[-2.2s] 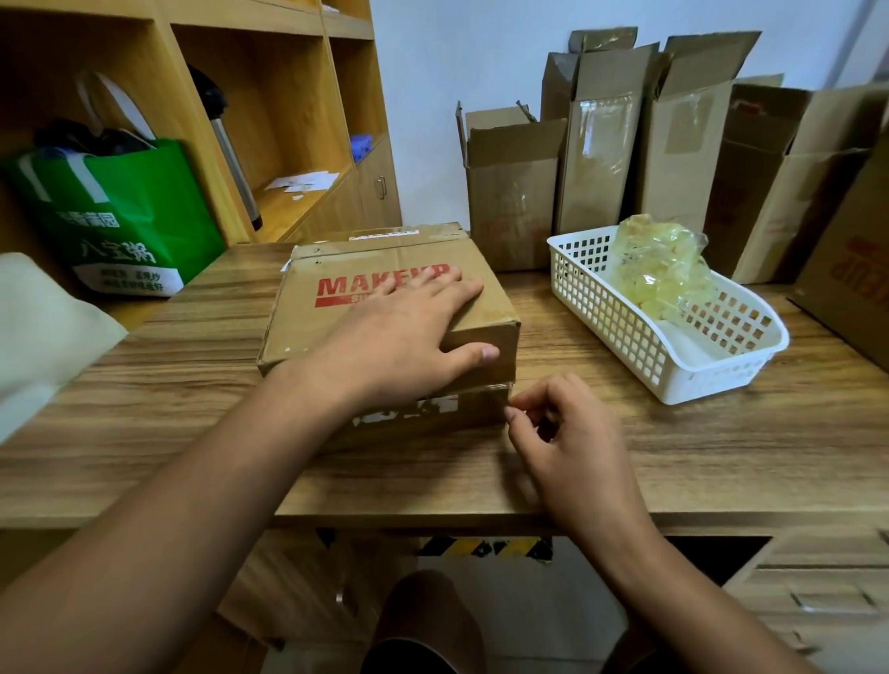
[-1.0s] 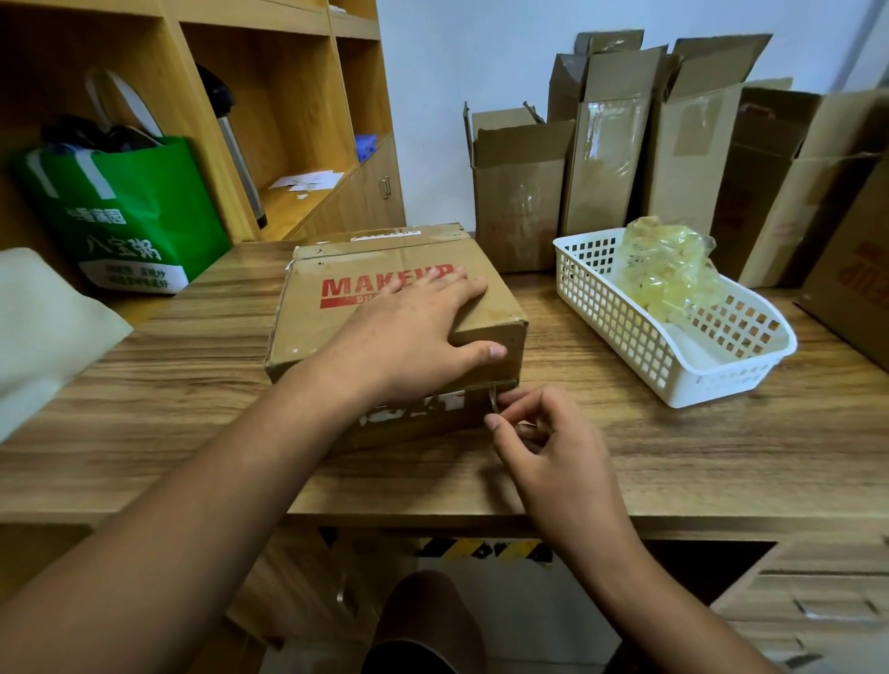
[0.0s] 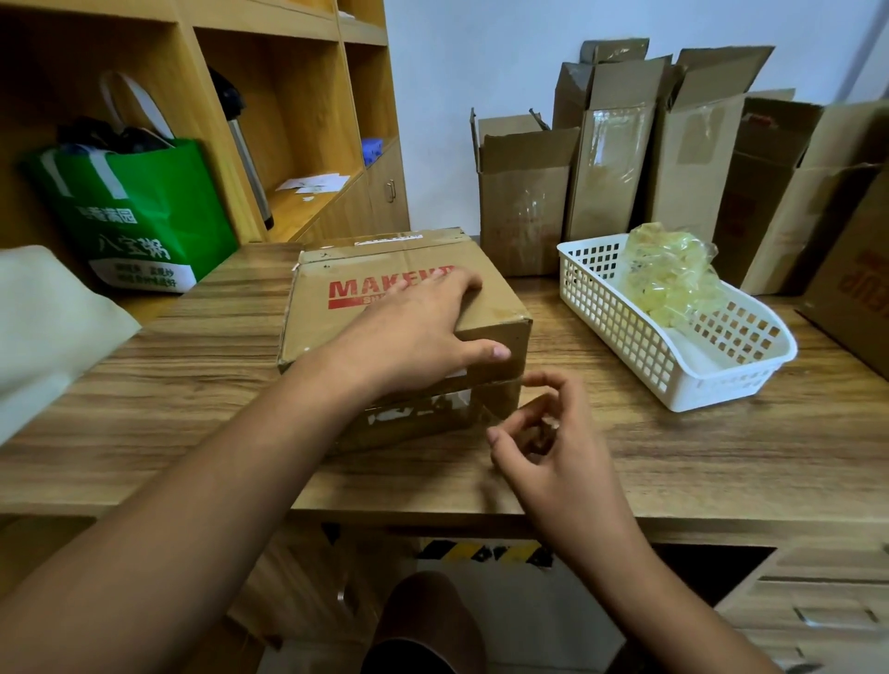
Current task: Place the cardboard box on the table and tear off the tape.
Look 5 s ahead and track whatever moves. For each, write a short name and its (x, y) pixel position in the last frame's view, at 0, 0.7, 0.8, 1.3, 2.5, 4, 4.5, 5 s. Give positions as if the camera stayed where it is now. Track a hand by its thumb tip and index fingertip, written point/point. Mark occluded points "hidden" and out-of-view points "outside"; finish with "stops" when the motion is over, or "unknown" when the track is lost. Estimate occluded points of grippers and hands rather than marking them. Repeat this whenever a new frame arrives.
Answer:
brown MAKEUP cardboard box with white label: (403, 329) (414, 343) (417, 344) (418, 346) (416, 352) (398, 358) (402, 355) (398, 360)
strip of clear packing tape: (493, 417) (485, 402) (480, 413) (458, 425) (493, 411) (474, 412) (443, 461) (463, 441)
left hand: (513, 348)/(487, 277) (474, 347)/(487, 278) (478, 348)/(488, 277) (484, 348)/(491, 278) (480, 354)/(497, 290) (481, 339)/(485, 280) (489, 327)/(488, 271) (483, 330)/(480, 304)
right hand: (486, 432)/(511, 386) (504, 421)/(486, 412) (490, 446)/(473, 435) (449, 458)/(434, 452) (501, 432)/(518, 450) (474, 432)/(479, 421) (446, 508)/(450, 497) (473, 434)/(508, 435)

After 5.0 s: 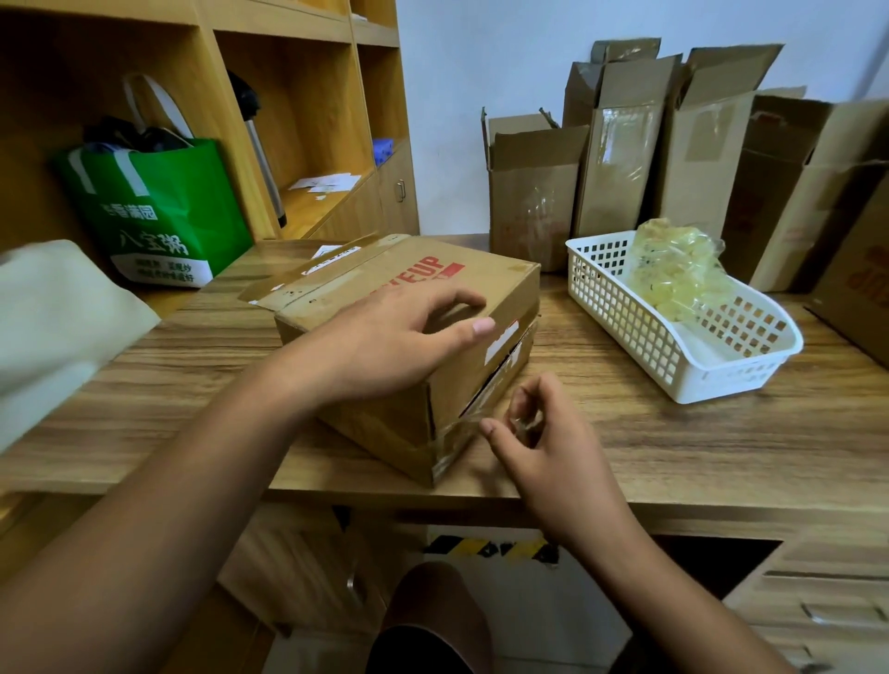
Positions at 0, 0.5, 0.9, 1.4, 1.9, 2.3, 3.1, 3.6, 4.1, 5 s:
strip of clear packing tape: (472, 427) (495, 405) (493, 419) (498, 443) (477, 443) (424, 472) (456, 457) (436, 514) (564, 411) (456, 419)
left hand: (493, 318)/(489, 295) (504, 362)/(495, 283) (512, 355)/(495, 279) (516, 353)/(496, 277) (519, 354)/(496, 280) (537, 350)/(497, 277) (500, 360)/(498, 280) stops
right hand: (482, 420)/(516, 421) (516, 413)/(532, 409) (506, 441)/(523, 442) (500, 466)/(514, 467) (478, 494)/(489, 493) (418, 498)/(423, 489) (438, 479)/(468, 483) (373, 501)/(407, 506) (532, 416)/(536, 401) (465, 462)/(465, 447)

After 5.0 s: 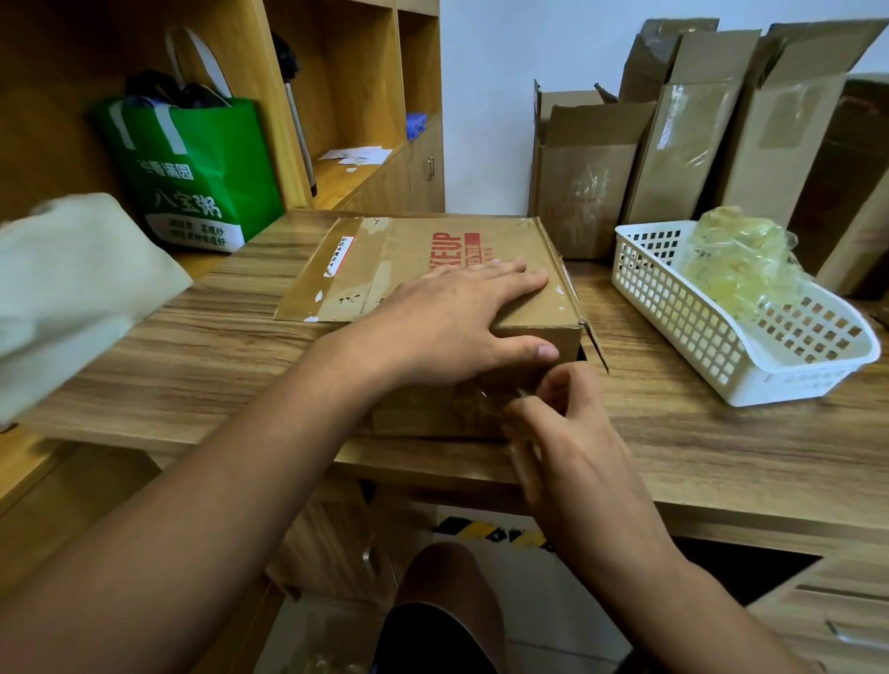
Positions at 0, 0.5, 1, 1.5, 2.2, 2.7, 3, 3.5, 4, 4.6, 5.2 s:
brown MAKEUP cardboard box with white label: (447, 320) (451, 322) (453, 317) (460, 312) (460, 311) (463, 311) (463, 313) (485, 317) (485, 297) (529, 300) (548, 302)
strip of clear packing tape: (500, 403) (517, 406) (753, 318) (762, 218) (752, 273) hidden hidden hidden hidden hidden hidden
left hand: (558, 346)/(553, 261) (556, 349)/(554, 264) (567, 351)/(566, 267) (572, 356)/(577, 264) (569, 352)/(576, 267) (570, 353)/(573, 262) (568, 353)/(574, 264) (539, 366)/(566, 297) (462, 337)/(492, 296) (467, 412)/(463, 277) (473, 388)/(484, 290)
right hand: (507, 447)/(509, 433) (542, 430)/(529, 417) (739, 315)/(770, 296) (792, 215)/(785, 210) (737, 290)/(766, 250) (721, 308)/(753, 243) (760, 232)/(818, 228) (629, 270)/(609, 231) (589, 300)/(567, 265) (635, 333)/(614, 296) (640, 389)/(629, 286)

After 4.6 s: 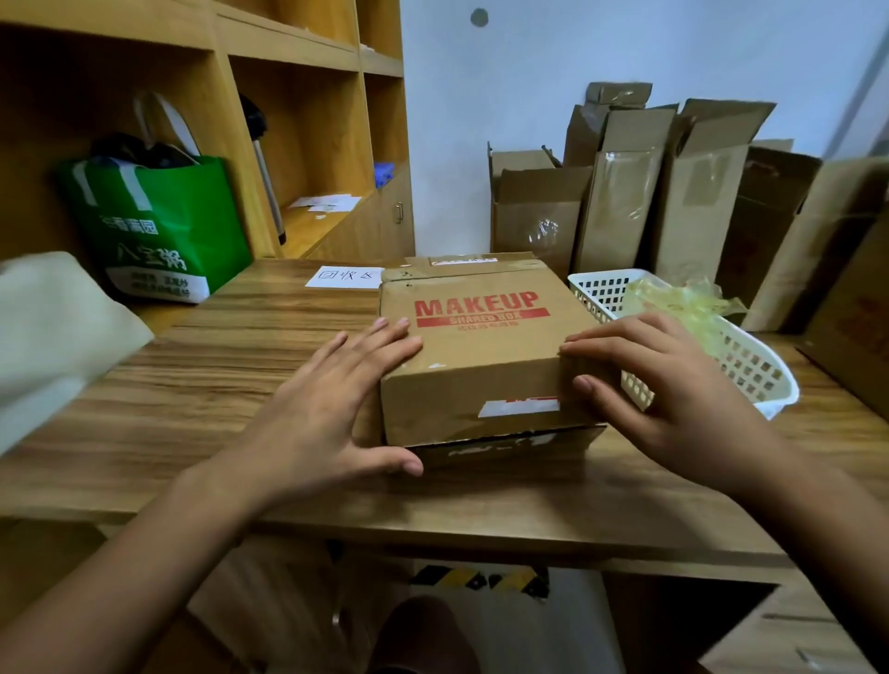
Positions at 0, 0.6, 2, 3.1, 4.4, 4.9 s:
brown MAKEUP cardboard box with white label: (483, 354) (501, 356) (490, 364) (488, 357) (501, 360) (511, 380)
left hand: (427, 466)/(421, 333) (432, 443)/(440, 347) (444, 374)/(465, 332) (465, 421)/(373, 349) (383, 457)/(384, 339) (413, 468)/(425, 373)
right hand: (581, 383)/(562, 348) (592, 434)/(573, 339) (570, 521)/(549, 484) (523, 414)/(574, 372) (631, 478)/(612, 447) (676, 348)/(606, 365)

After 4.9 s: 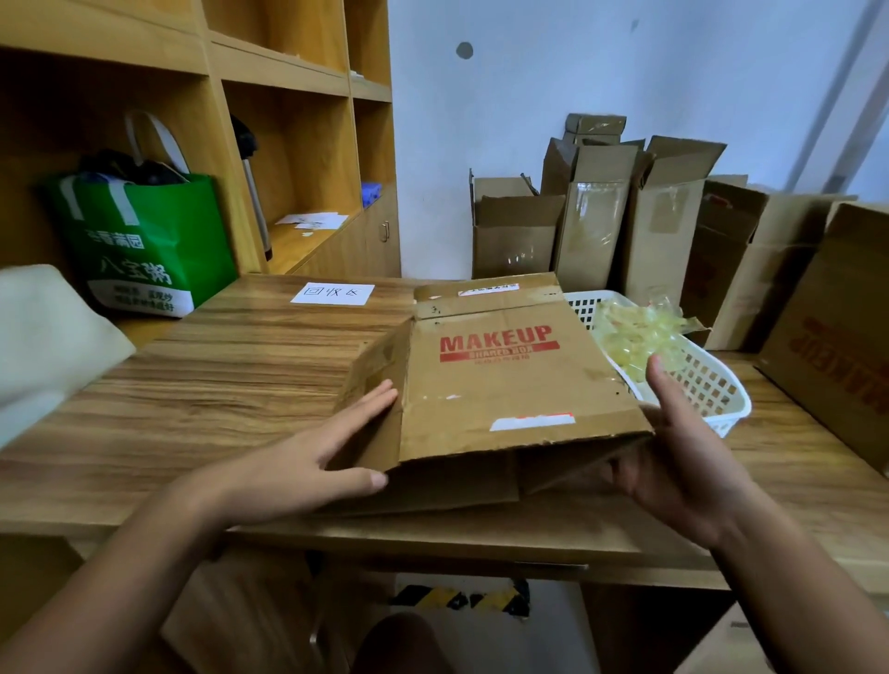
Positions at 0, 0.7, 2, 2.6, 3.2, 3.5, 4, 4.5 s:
brown MAKEUP cardboard box with white label: (486, 392) (469, 411) (447, 433) (388, 413) (315, 380) (274, 338) (268, 342) (265, 343)
left hand: (392, 476)/(405, 386) (413, 461)/(429, 421) (406, 469)/(395, 413) (313, 423)/(291, 374) (236, 397)/(197, 345) (200, 349)/(172, 307) (199, 349)/(195, 326) (233, 347)/(225, 334)
right hand: (636, 363)/(574, 378) (567, 437)/(562, 393) (548, 457)/(548, 419) (521, 425)/(529, 380) (452, 373)/(464, 335) (390, 334)/(394, 313) (351, 357)/(349, 360) (331, 347)/(339, 332)

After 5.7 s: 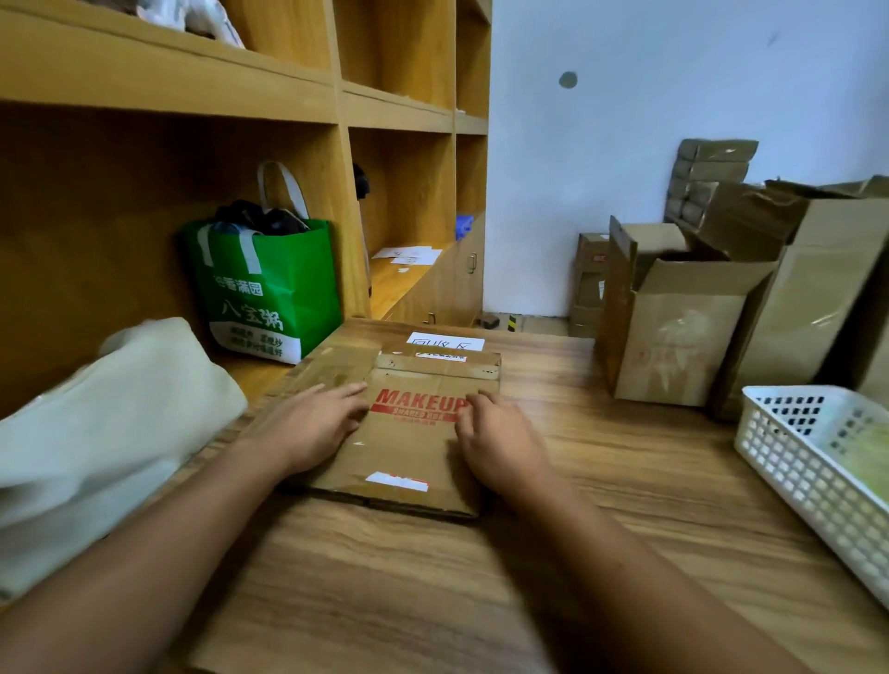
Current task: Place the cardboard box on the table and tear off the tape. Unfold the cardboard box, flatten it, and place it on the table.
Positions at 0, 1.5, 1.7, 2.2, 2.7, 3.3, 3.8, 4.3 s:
brown MAKEUP cardboard box with white label: (389, 422) (876, 603) stops
white plastic basket: (827, 472) outside outside outside outside stops
left hand: (360, 413)/(378, 393) (680, 627)/(692, 579) (693, 645)/(706, 588) (693, 635)/(707, 593) (669, 620)/(694, 576) (659, 626)/(656, 575) (681, 635)/(685, 581) (685, 618)/(709, 576)
right hand: (461, 409)/(466, 405) outside outside outside unknown

